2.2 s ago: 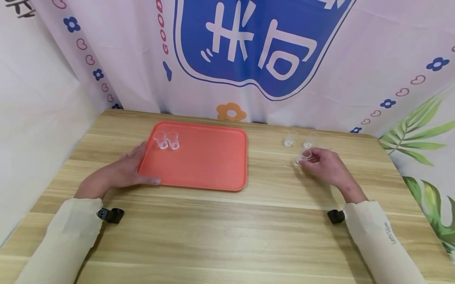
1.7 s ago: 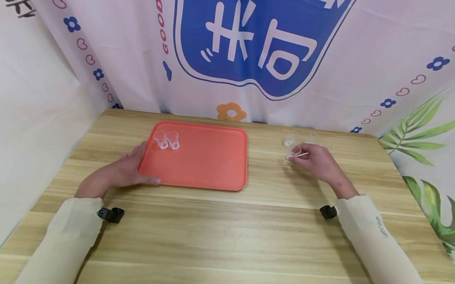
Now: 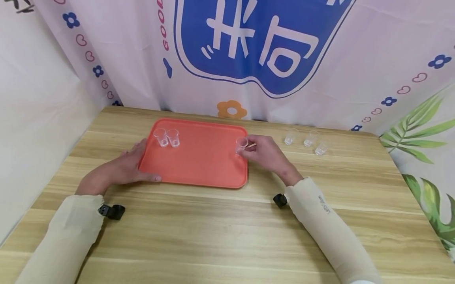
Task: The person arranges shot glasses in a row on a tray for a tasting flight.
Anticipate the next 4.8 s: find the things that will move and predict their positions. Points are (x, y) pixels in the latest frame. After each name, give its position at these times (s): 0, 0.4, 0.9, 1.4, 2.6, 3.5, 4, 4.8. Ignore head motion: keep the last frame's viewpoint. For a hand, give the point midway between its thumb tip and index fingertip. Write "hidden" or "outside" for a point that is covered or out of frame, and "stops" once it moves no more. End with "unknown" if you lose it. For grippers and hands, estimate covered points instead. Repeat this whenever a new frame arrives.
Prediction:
clear shot glass: (241, 146) (229, 145) (211, 143) (195, 140) (187, 140) stops
right hand: (231, 150) (220, 148) (202, 147) (188, 145) (179, 143) stops

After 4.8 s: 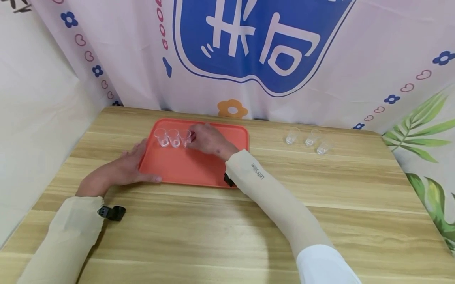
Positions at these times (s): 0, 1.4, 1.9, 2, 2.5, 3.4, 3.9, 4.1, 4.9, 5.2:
right hand: (181, 143) (217, 143) (250, 145) (257, 144) (298, 136) (318, 140) (320, 145) stops

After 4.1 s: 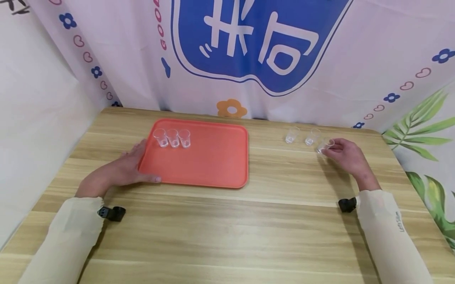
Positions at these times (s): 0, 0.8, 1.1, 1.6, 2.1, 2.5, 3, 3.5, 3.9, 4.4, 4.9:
clear shot glass: (323, 148) (323, 147) (323, 148) (323, 148) (318, 149) (313, 146) (296, 145) (276, 143) (260, 142) (241, 142) (223, 143)
right hand: (319, 146) (318, 147) (317, 147) (317, 148) (313, 147) (307, 147) (290, 148) (270, 146) (253, 145) (235, 145) (216, 147)

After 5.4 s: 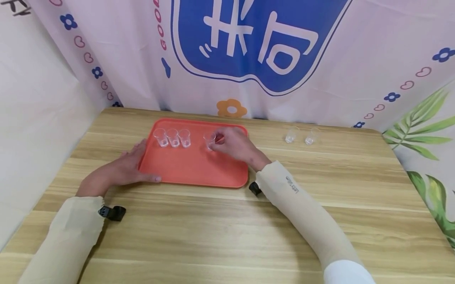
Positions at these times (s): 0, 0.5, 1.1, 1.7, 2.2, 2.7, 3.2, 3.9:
clear shot glass: (210, 142) (201, 141) (198, 140) stops
right hand: (204, 146) (196, 144) (192, 143) (190, 142) (191, 143) (191, 142) (192, 142) (202, 143)

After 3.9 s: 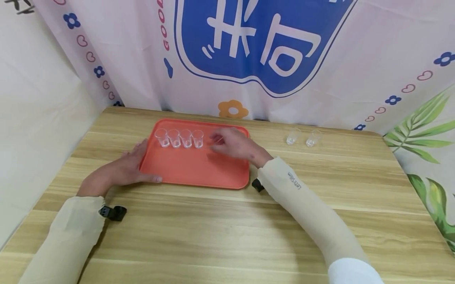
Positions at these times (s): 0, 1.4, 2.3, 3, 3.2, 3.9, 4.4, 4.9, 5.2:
clear shot glass: (312, 140) (312, 140) (312, 140) (312, 139) (312, 139) (313, 139) (317, 141) (315, 149) (310, 153)
right hand: (204, 144) (282, 132) (307, 132) (307, 136) (307, 138) (307, 138) (310, 139) (309, 146) (304, 150)

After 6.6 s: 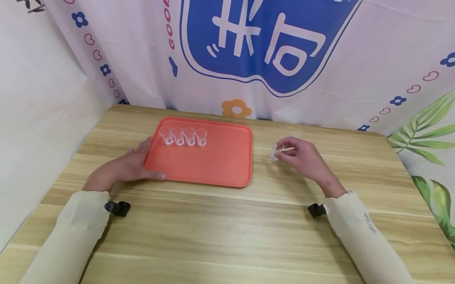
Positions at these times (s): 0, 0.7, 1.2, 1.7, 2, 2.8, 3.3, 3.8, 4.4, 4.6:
clear shot glass: (277, 152) (256, 149) (245, 147) (235, 143) (229, 143) (217, 141) (214, 139) stops
right hand: (269, 150) (248, 148) (237, 147) (227, 143) (222, 144) (210, 141) (207, 139) stops

